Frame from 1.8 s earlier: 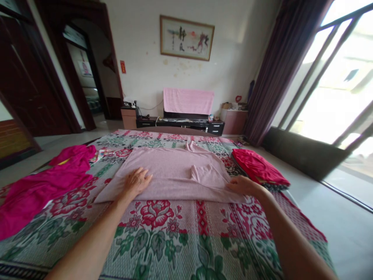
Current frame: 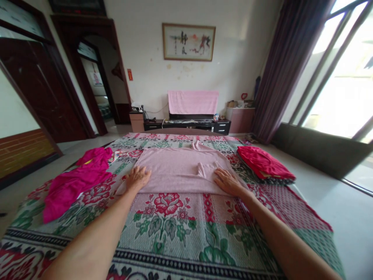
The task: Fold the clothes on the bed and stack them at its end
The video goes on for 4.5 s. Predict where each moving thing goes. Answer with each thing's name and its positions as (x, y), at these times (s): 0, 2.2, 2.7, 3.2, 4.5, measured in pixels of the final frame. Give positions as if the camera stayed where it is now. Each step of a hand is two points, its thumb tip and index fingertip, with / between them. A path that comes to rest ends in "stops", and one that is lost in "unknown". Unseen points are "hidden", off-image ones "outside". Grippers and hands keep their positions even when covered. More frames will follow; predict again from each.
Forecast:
right hand: (215, 179)/(213, 173) (214, 148)/(215, 147) unknown

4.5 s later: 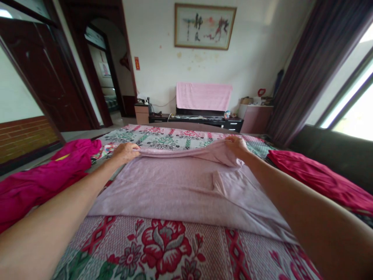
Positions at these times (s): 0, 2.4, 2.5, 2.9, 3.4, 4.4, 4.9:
pale pink shirt: (184, 181) (183, 189) stops
left hand: (139, 153)/(139, 150) (129, 168)/(132, 167) (129, 170)/(132, 170) (128, 165)/(131, 163) (128, 171)/(132, 171) (130, 168)/(132, 168) (129, 160)/(132, 161)
right hand: (227, 142)/(224, 140) (228, 175)/(229, 176) unknown

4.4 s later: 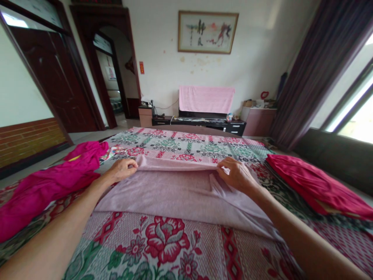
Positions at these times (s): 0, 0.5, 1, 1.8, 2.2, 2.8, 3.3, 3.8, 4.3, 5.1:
left hand: (135, 169)/(136, 169) (134, 161)/(136, 163) (138, 168)/(140, 168) (136, 170)/(135, 162) (135, 173)/(135, 163) (135, 161)/(138, 158) (136, 172)/(137, 165) (130, 163)/(134, 162) (136, 167)/(139, 165) (145, 164)/(148, 160)
right hand: (219, 168)/(217, 169) (209, 177)/(206, 179) (183, 176)/(182, 177) (181, 164)/(177, 164) (175, 160)/(175, 163) (166, 159)/(162, 159) (157, 159)/(157, 161) (164, 163)/(160, 164) (164, 186)/(159, 182) (156, 188)/(148, 182)

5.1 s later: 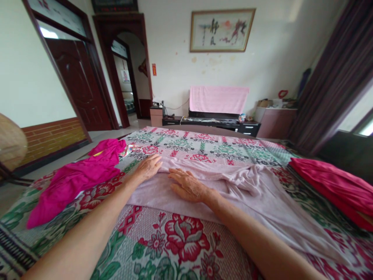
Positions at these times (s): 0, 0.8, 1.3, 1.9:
left hand: (160, 163)/(162, 158) (165, 169)/(162, 161) (185, 165)/(180, 163) (189, 172)/(177, 166)
right hand: (173, 187)/(165, 180) (184, 178)/(179, 173) (243, 187)/(237, 179) (223, 164)/(220, 164)

